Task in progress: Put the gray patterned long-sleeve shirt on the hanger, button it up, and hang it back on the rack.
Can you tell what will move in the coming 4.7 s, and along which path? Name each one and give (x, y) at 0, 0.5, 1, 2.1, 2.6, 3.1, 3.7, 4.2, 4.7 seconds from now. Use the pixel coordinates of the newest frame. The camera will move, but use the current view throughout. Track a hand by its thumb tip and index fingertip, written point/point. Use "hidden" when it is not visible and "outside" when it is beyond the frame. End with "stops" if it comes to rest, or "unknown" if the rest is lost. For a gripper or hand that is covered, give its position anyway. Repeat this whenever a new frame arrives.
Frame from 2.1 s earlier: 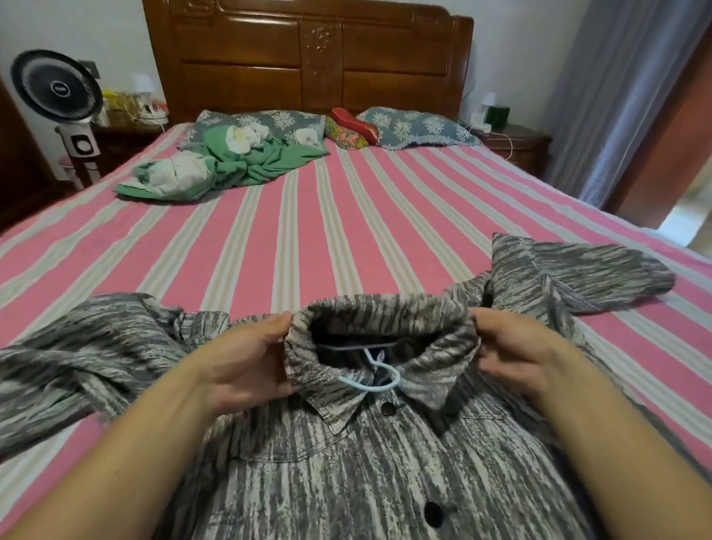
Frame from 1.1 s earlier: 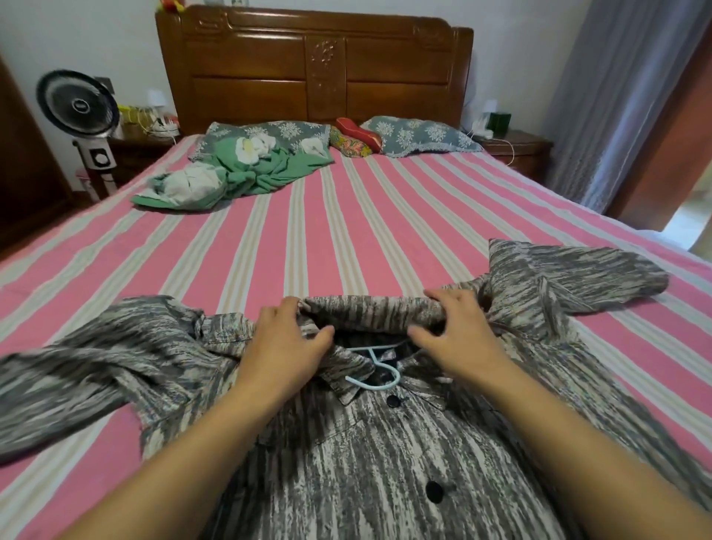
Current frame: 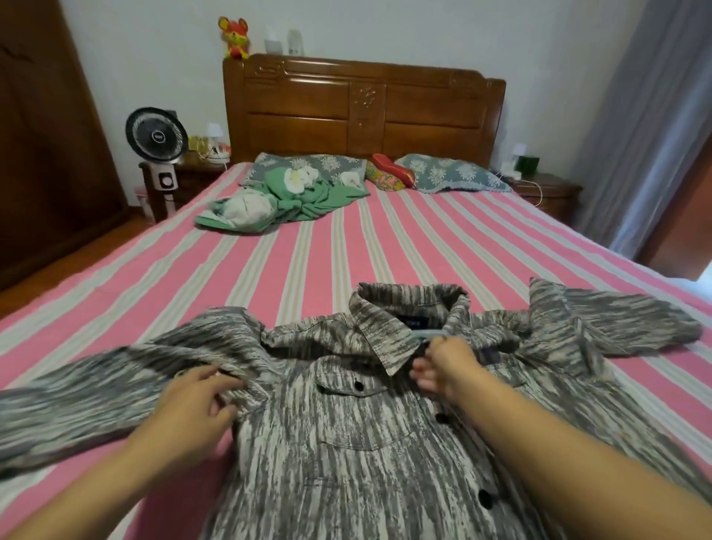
gray patterned long-sleeve shirt: (428, 445) (424, 441) (388, 446) (462, 485) (477, 506) (483, 504) (481, 486) (474, 479) (467, 480)
light blue hanger: (425, 335) (399, 305) stops
left hand: (236, 410)/(248, 389) (120, 432)/(105, 410) outside (244, 404)/(252, 384) (528, 441)/(489, 447) (500, 416)/(498, 424) (462, 443)/(450, 439) (472, 461)/(461, 450) (460, 433)/(455, 451)
right hand: (431, 341)/(418, 346) (367, 389)/(377, 367) (231, 450)/(253, 405) (541, 431)/(531, 409) (498, 409)/(489, 411) (506, 391)/(517, 408) (497, 397)/(526, 425) (472, 470)/(481, 456) (470, 479)/(461, 454)

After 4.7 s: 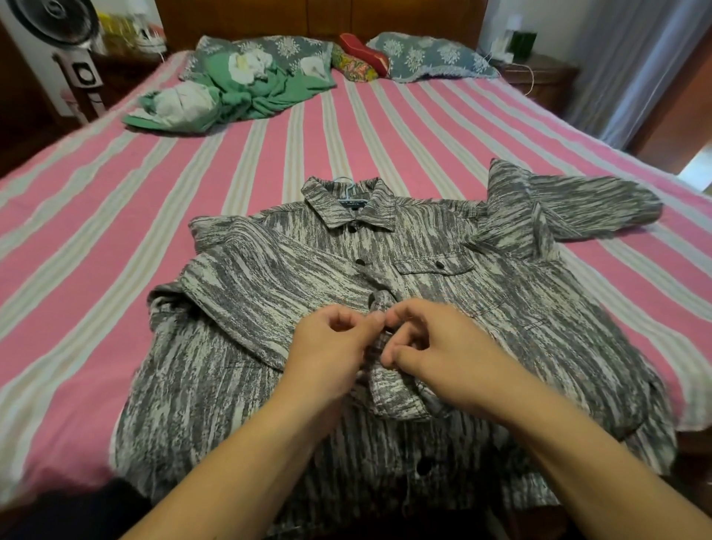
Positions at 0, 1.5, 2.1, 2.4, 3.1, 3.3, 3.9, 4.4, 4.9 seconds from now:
gray patterned long-sleeve shirt: (384, 351) (372, 354) (376, 361) (376, 360) (381, 343) (387, 344) (376, 356) (383, 344) (374, 361)
left hand: (381, 309)/(375, 326) (384, 330)/(376, 319) (387, 340)/(366, 320) (368, 315)/(378, 319) (387, 308)/(378, 314) (406, 302)/(407, 286) (305, 307)/(304, 294) (313, 280)/(313, 274) (185, 243)/(206, 261)
right hand: (386, 350)/(378, 327) (400, 310)/(378, 302) (398, 319)/(384, 300) (399, 371)/(387, 328) (506, 202)/(537, 201) (524, 194)/(523, 213) (524, 203)/(521, 210) (543, 176)/(532, 180) (435, 321)/(403, 327)

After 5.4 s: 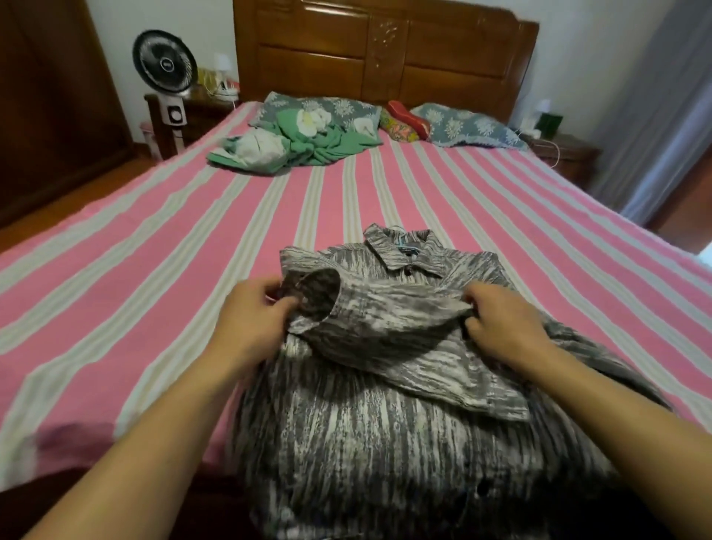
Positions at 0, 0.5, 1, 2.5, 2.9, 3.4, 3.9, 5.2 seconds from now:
gray patterned long-sleeve shirt: (434, 384) (427, 387) (437, 359) (447, 344) (450, 341) (439, 340) (443, 339) (409, 348)
left hand: (300, 299)/(304, 299) (320, 380)/(334, 374) (327, 323)/(322, 323) (384, 382)/(370, 374) (376, 376)/(378, 366) (363, 374)/(368, 376) (359, 367)/(362, 365) (363, 268)/(359, 250)
right hand: (474, 314)/(468, 307) (412, 334)/(416, 342) (382, 397)/(360, 377) (389, 380)/(373, 346) (406, 377)/(371, 348) (406, 376)/(375, 355) (391, 369)/(371, 348) (432, 243)/(433, 243)

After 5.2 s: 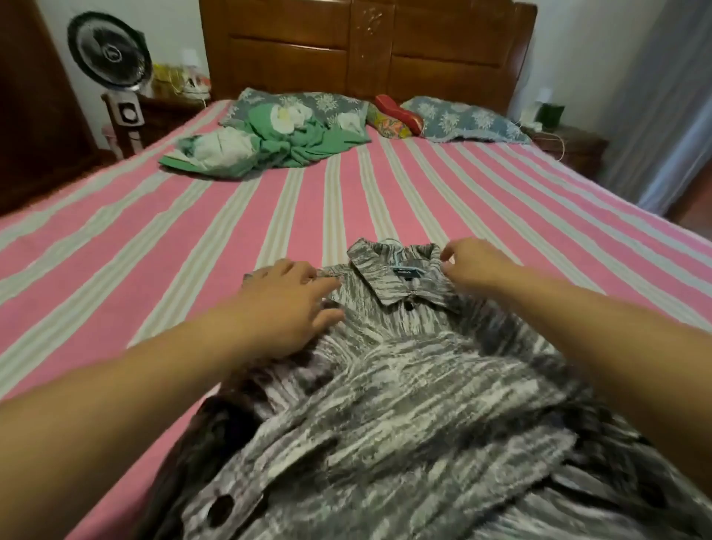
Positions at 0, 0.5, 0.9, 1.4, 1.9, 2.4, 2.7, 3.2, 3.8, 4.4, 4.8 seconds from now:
gray patterned long-sleeve shirt: (417, 429) (434, 439) outside hidden hidden hidden hidden hidden hidden hidden hidden
light blue hanger: (405, 269) (409, 201) hidden hidden hidden hidden hidden hidden hidden hidden hidden
left hand: (343, 316)/(339, 283) (314, 339)/(309, 334) unknown
right hand: (443, 266)/(443, 264) (428, 211)/(446, 218) unknown

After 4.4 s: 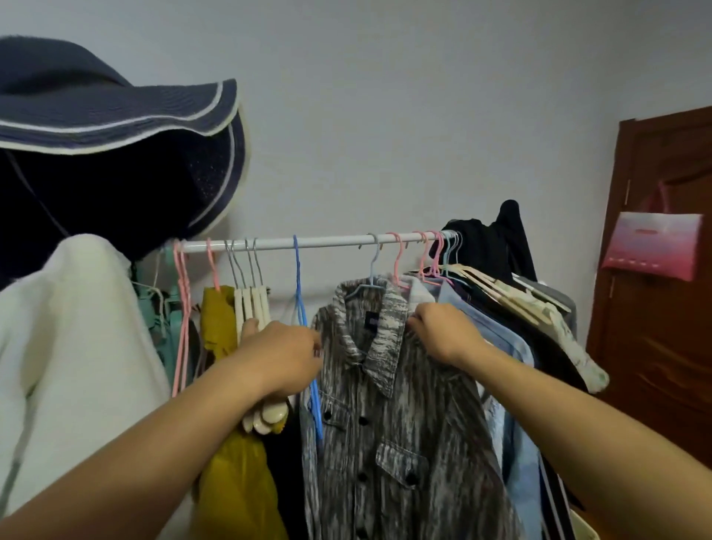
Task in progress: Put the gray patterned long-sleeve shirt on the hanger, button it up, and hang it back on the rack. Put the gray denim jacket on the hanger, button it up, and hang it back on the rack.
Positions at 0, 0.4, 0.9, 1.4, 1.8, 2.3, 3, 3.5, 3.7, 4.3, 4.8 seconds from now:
gray patterned long-sleeve shirt: (395, 445) (396, 453) (401, 479) (401, 479) hidden hidden hidden hidden hidden hidden hidden
dark blue wire hanger: (305, 334) (316, 352) (322, 294) (519, 357) hidden hidden hidden hidden hidden hidden hidden
left hand: (321, 352)/(321, 347) (339, 344)/(345, 352) (301, 328)/(330, 323) (447, 348)/(447, 362) unknown
right hand: (411, 315)/(426, 326) (411, 318)/(426, 327) (374, 344)/(349, 325) (628, 451)/(585, 413) unknown

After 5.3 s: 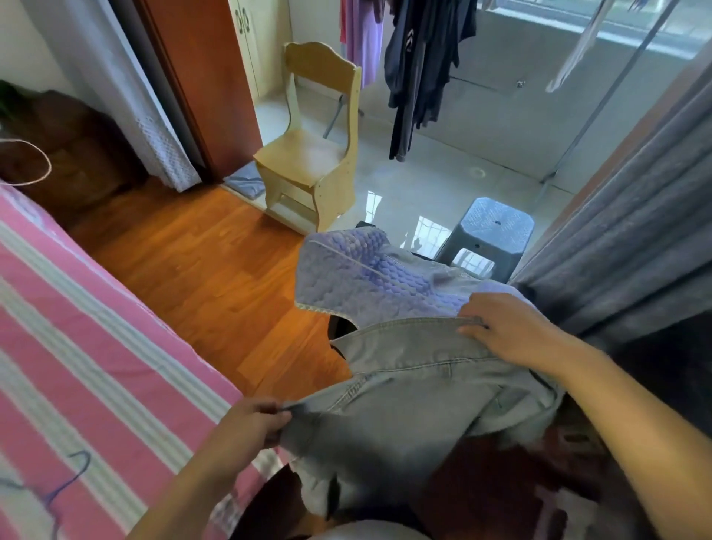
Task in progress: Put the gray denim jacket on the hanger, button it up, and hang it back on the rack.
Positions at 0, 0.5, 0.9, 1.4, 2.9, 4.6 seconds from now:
gray denim jacket: (412, 418) outside outside hidden hidden outside
left hand: (285, 420)/(290, 430) (204, 506)/(193, 520) unknown
right hand: (452, 326)/(465, 334) (428, 498)/(460, 510) unknown

